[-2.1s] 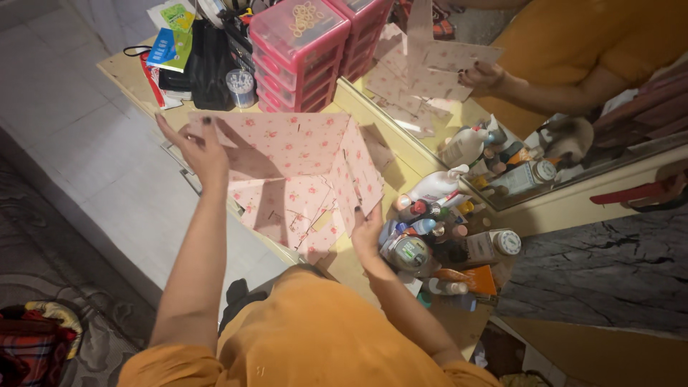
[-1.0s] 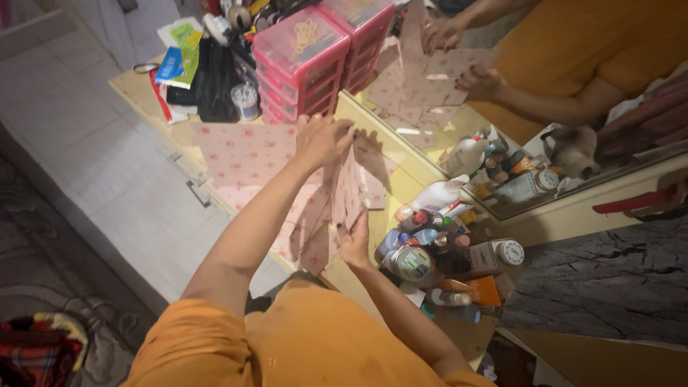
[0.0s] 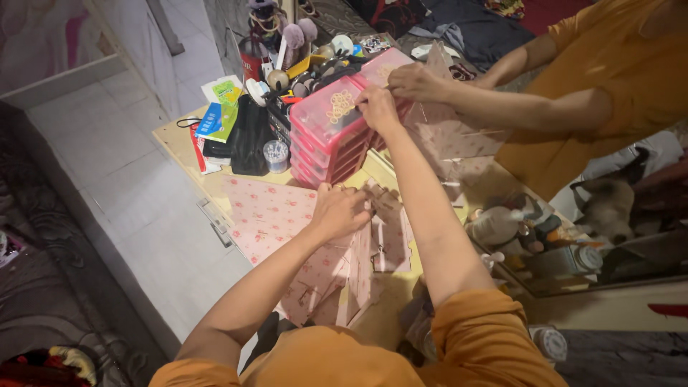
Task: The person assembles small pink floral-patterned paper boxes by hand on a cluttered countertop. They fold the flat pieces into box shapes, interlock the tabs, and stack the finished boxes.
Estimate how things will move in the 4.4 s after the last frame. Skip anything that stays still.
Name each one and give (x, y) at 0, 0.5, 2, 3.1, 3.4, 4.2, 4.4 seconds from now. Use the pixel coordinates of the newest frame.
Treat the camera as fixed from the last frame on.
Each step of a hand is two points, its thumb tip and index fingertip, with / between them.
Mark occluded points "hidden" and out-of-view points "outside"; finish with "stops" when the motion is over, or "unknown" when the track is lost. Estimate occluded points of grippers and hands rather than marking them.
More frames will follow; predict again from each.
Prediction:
pink floral L-shaped box section with oval slot: (312, 224) (303, 222) (325, 236) (305, 229) (312, 229) (328, 240) (352, 237)
left hand: (366, 213)/(369, 197) (363, 212)/(365, 195) (372, 212)/(373, 199) (359, 209)/(363, 196) (359, 212)/(370, 199) (369, 211)/(384, 208) (363, 194)/(373, 191)
right hand: (362, 104)/(359, 101) (361, 97)/(359, 96) (366, 222)/(367, 217) (344, 120)/(342, 121) (385, 156)/(385, 154) (391, 236)/(388, 233) (389, 224)/(387, 221)

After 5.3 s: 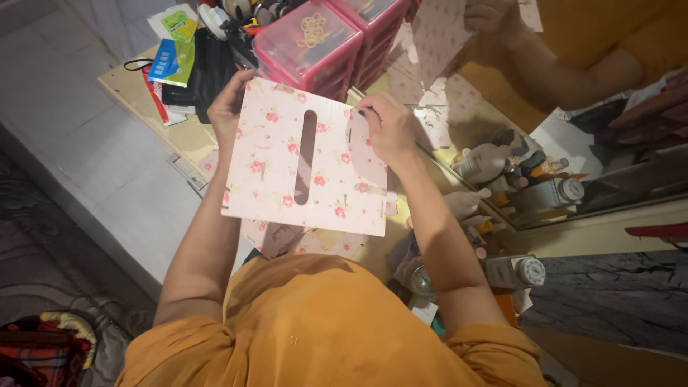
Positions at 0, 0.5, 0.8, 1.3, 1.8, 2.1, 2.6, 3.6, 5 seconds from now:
pink floral L-shaped box section with oval slot: (306, 158) (310, 158) (317, 178) (320, 202) (319, 203) (317, 203) (320, 195) (284, 130) (319, 166)
left hand: (262, 94)/(251, 73) (258, 101)/(260, 87) (255, 119)/(261, 116) (259, 136)/(265, 132) (260, 136)/(265, 131) (262, 133)/(267, 128) (264, 121)/(273, 115) (195, 153)/(196, 146) (237, 214)/(201, 194)
right hand: (366, 109)/(362, 105) (359, 112)/(348, 108) (358, 131)/(350, 129) (372, 145)/(369, 146) (372, 154)/(367, 148) (364, 153)/(361, 151) (357, 148)/(357, 153) (362, 126)/(353, 126) (375, 156)/(372, 151)

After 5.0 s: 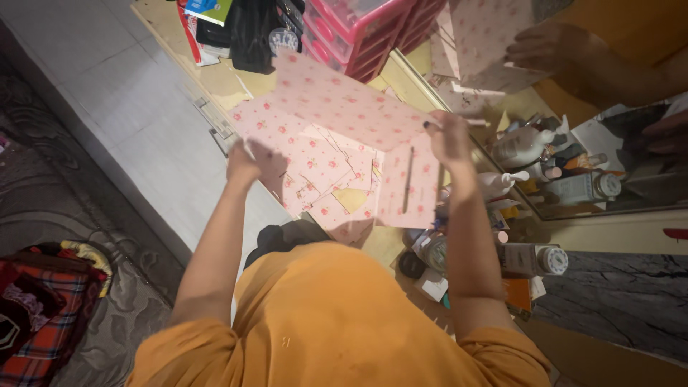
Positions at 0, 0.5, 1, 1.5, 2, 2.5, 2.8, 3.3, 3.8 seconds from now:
pink floral L-shaped box section with oval slot: (365, 124) (395, 112) (405, 115) (387, 125) (381, 126) (379, 120) (378, 117) (379, 120) (395, 107)
pink floral panel with rectangular cutout: (323, 193) (334, 196) (344, 195) (344, 199) (340, 194) (339, 188) (338, 187) (341, 189) (334, 201)
left hand: (272, 159)/(239, 134) (283, 175)/(273, 171) (295, 172)/(285, 163) (296, 168)/(299, 167) (288, 158)/(267, 138) (281, 150)/(269, 141) (284, 157)/(272, 147) (289, 164)/(277, 156) (271, 176)/(274, 155)
right hand: (426, 123)/(424, 117) (472, 118)/(470, 113) (474, 131)/(471, 123) (452, 134)/(447, 130) (441, 132)/(440, 128) (440, 130)/(440, 125) (440, 131)/(438, 124) (440, 130)/(442, 122) (465, 112)/(463, 106)

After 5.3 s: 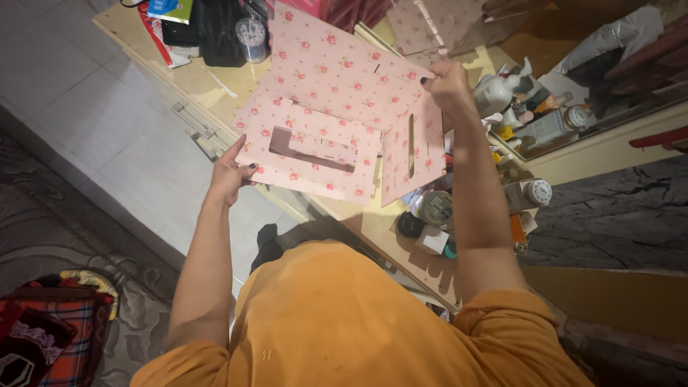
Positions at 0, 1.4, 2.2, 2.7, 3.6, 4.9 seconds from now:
pink floral L-shaped box section with oval slot: (363, 86) (352, 92) (352, 91) (351, 94) (342, 107) (326, 106)
pink floral panel with rectangular cutout: (312, 153) (313, 158) (312, 158) (313, 158) (312, 162) (293, 143)
left hand: (252, 170)/(245, 137) (257, 175)/(250, 147) (256, 173)/(249, 144) (258, 172)/(250, 146) (262, 166)/(254, 157) (233, 96)/(233, 86)
right hand: (423, 80)/(422, 75) (418, 84)/(416, 84) (419, 84)/(415, 82) (416, 88)/(413, 86) (403, 97)/(399, 94) (387, 81)/(381, 86)

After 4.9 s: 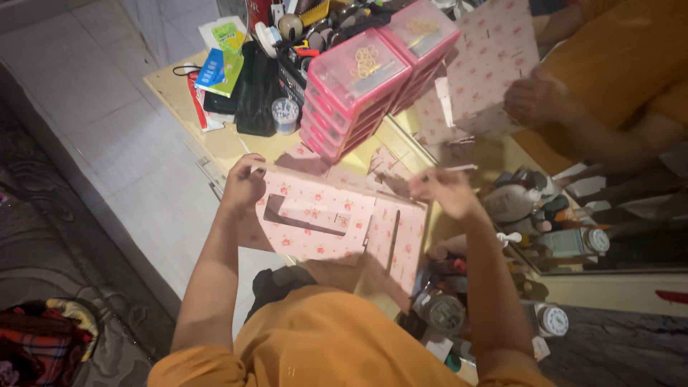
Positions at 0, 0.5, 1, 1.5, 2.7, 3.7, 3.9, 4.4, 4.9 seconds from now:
pink floral L-shaped box section with oval slot: (355, 193) (346, 211) (355, 225) (347, 229) (357, 230) (362, 225) stops
pink floral panel with rectangular cutout: (314, 219) (321, 229) (323, 259) (318, 267) (326, 269) (345, 273) stops
left hand: (263, 169)/(265, 160) (272, 185)/(267, 165) (274, 179)/(278, 166) (267, 183)/(279, 163) (276, 181)/(285, 166) (284, 179)/(291, 163) (286, 178)/(291, 163) (288, 179)/(294, 164) (282, 181)/(293, 166)
right hand: (419, 183)/(412, 185) (372, 77)/(368, 76) (338, 118)/(337, 116) (305, 163)/(300, 163) (352, 77)/(349, 76) (395, 189)/(387, 188) (394, 189)/(389, 187) (397, 193)/(388, 194) (400, 197)/(387, 195)

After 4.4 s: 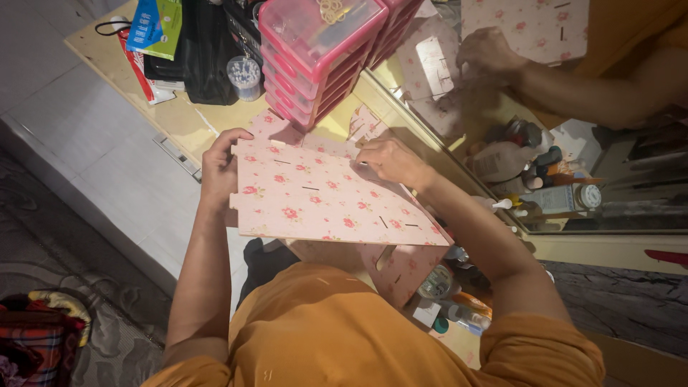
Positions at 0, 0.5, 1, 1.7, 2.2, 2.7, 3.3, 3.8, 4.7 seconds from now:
pink floral L-shaped box section with oval slot: (335, 200) (336, 203) (331, 201) (347, 154) (342, 145) (336, 110) (316, 127) (319, 145) (292, 149)
pink floral panel with rectangular cutout: (323, 252) (322, 254) (323, 253) (305, 201) (316, 203) (361, 177) (343, 147) (345, 163) (363, 117)
left hand: (247, 155)/(250, 138) (241, 158)/(249, 141) (245, 160)/(242, 144) (242, 170)/(243, 159) (250, 178)/(252, 172) (292, 179)/(296, 175) (261, 118)/(239, 51) (225, 95)/(226, 75) (192, 107)/(186, 86)
right hand: (370, 161)/(360, 163) (374, 165)/(359, 164) (383, 158)/(368, 151) (420, 185)/(408, 153) (409, 184)/(399, 152) (403, 146)/(407, 103) (300, 194)/(304, 136) (391, 89)/(370, 89) outside/(325, 1)

